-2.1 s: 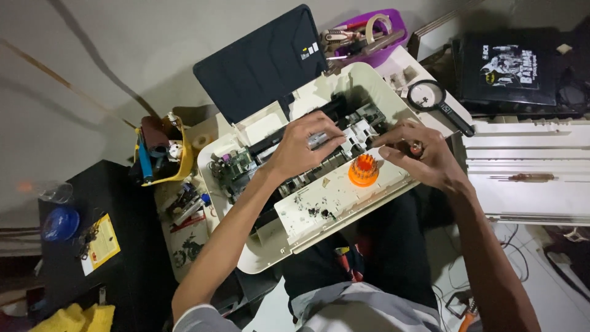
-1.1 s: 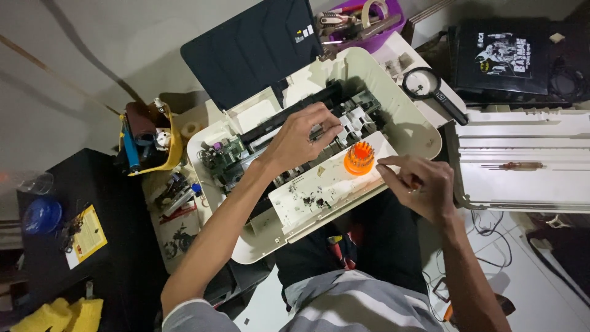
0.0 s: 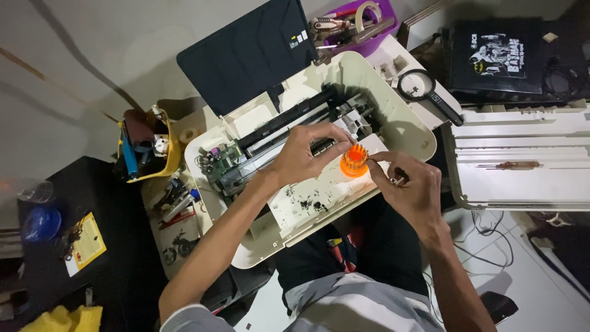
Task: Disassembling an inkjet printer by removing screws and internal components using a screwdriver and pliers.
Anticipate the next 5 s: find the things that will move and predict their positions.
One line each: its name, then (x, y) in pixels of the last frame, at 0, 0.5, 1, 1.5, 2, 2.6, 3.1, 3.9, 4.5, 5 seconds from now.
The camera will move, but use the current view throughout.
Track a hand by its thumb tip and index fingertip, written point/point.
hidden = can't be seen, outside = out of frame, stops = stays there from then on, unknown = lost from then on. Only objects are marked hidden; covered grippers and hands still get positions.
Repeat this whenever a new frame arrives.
red and black screwdriver: (398, 175) (398, 180) (391, 183) (390, 182) (392, 180) (391, 185) (390, 183) (388, 181) (393, 180) (396, 178)
left hand: (346, 145)/(350, 146) (346, 145)/(352, 146) (342, 142)/(350, 139) (339, 134)/(345, 139) (337, 136)/(343, 141) (341, 146)/(346, 146) (338, 142)/(343, 144) (341, 143)/(348, 144) (341, 142)/(344, 146) (344, 150)/(347, 151)
right hand: (372, 163)/(375, 161) (373, 166)/(378, 164) (366, 169)/(372, 167) (362, 170)/(370, 163) (366, 168)/(372, 157) (365, 167)/(368, 165) (361, 170)/(371, 159) (356, 168)/(374, 152) (369, 167)/(377, 151) (374, 163)/(375, 157)

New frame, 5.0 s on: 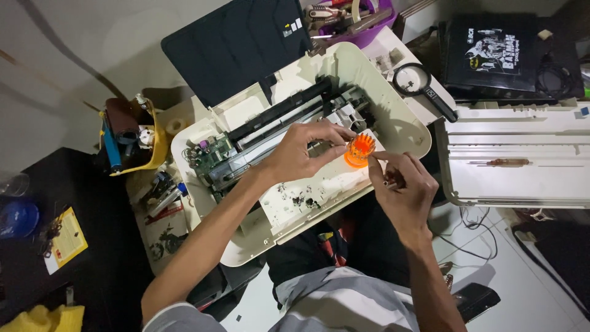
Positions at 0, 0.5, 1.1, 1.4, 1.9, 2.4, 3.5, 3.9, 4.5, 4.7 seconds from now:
red and black screwdriver: (395, 178) (393, 172) (397, 172) (391, 174) (389, 170) (387, 171) (382, 164) (383, 161) (381, 162) (382, 157)
right hand: (373, 162)/(374, 156) (379, 158)/(380, 156) (375, 150)/(370, 147) (370, 152)/(364, 145) (371, 149)/(364, 145) (372, 149)/(364, 143) (366, 144)/(361, 142) (367, 139)/(362, 143) (366, 143)/(360, 141) (366, 145)/(362, 142)

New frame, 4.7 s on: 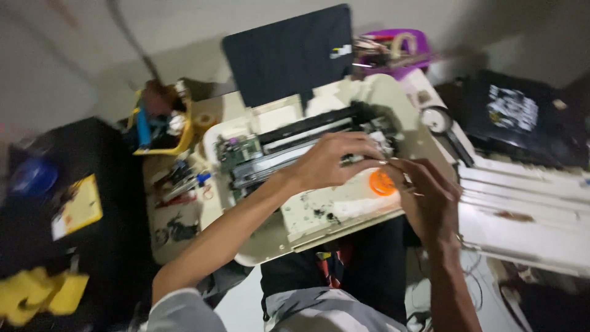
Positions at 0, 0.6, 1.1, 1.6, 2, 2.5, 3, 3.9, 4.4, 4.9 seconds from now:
red and black screwdriver: (408, 184) (418, 170) (411, 161) hidden hidden hidden hidden (233, 138) stops
small black and silver metal part: (351, 160) hidden hidden (340, 143) (343, 143) hidden hidden hidden hidden hidden
left hand: (376, 164)/(384, 162) (370, 163)/(380, 153) (373, 157)/(377, 151) (362, 149)/(368, 142) (363, 151)/(367, 144) (366, 157)/(372, 145) (342, 134)/(345, 131) (224, 160)/(226, 147) (222, 161)/(224, 144) (223, 169)/(222, 154)
right hand: (395, 170)/(392, 166) (399, 159)/(397, 149) (391, 151)/(392, 142) (393, 153)/(389, 135) (399, 154)/(393, 140) (402, 160)/(396, 147) (369, 136)/(377, 121) (228, 151)/(221, 129) (230, 150)/(221, 128) (229, 152)/(216, 128)

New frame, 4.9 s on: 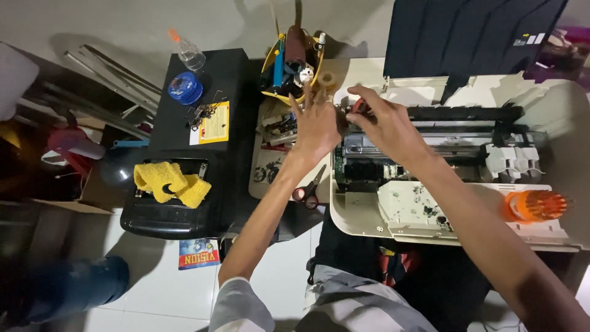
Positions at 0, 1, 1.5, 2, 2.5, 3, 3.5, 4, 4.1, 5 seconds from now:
left hand: (325, 133)/(329, 117) (330, 133)/(328, 126) (329, 134)/(326, 128) (333, 132)/(328, 121) (339, 128)/(334, 126) (324, 131)/(321, 105) (327, 131)/(321, 120) (306, 123)/(302, 111) (307, 124)/(301, 111) (321, 138)/(314, 131)
right hand: (351, 117)/(349, 88) (349, 117)/(346, 89) (349, 119)/(346, 91) (351, 117)/(346, 89) (346, 115)/(347, 96) (333, 117)/(335, 94) (343, 122)/(346, 99) (337, 123)/(340, 99) (337, 125)/(342, 99) (340, 113)/(346, 86)

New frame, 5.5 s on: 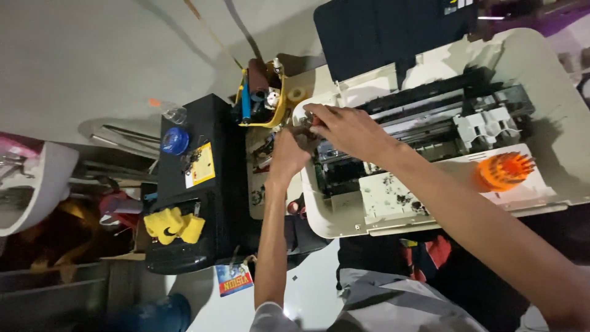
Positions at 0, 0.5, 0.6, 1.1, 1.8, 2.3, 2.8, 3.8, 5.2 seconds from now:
white inkjet printer: (431, 143) (431, 143) (431, 143) (431, 143) (431, 143) (431, 143) (431, 143) (431, 143) (489, 161)
black printer paper tray: (396, 32) (396, 32) (396, 32) (396, 32) (396, 32) (396, 32) (396, 32) (396, 32) (427, 23)
red and black screwdriver: (314, 120) (323, 107) (327, 104) (371, 154) (450, 241) (489, 263) (567, 233) hidden outside
small black and silver metal part: hidden hidden hidden (281, 156) (350, 198) (410, 234) hidden hidden hidden
left hand: (317, 142)/(315, 134) (309, 127)/(309, 122) (304, 125)/(305, 122) (306, 137)/(305, 140) (407, 219)/(404, 217) (449, 234)/(455, 230) (371, 197)/(372, 186) (415, 207)/(422, 192) unknown
right hand: (313, 128)/(308, 108) (317, 114)/(314, 95) (318, 112)/(315, 96) (330, 139)/(319, 130) (417, 229)/(419, 210) (459, 241)/(463, 230) (537, 212)/(547, 201) outside outside

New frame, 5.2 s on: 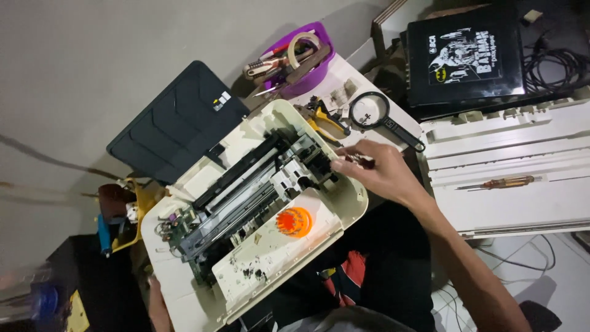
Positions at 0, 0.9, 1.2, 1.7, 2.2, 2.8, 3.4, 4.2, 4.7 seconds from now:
white inkjet printer: (254, 217) (296, 268) outside (361, 322) (358, 321) (320, 322) (300, 326) stops
black printer paper tray: (178, 124) (246, 130) (318, 179) (353, 194) (347, 198) (335, 203) (362, 264) stops
small black and silver metal part: hidden hidden hidden hidden hidden hidden hidden (290, 178) (281, 158)
yellow-handled pliers: (324, 123) (324, 123) (324, 123) (324, 123) (324, 123) (324, 123) (324, 123) (324, 123) (311, 118)
right hand: (333, 168)/(340, 156) (422, 206)/(432, 217) (497, 283)/(497, 280) (495, 298)/(492, 293) (465, 286)/(480, 288) (362, 196)/(364, 179) (434, 277)/(408, 258) (346, 170)/(357, 164) (316, 138)/(321, 132)

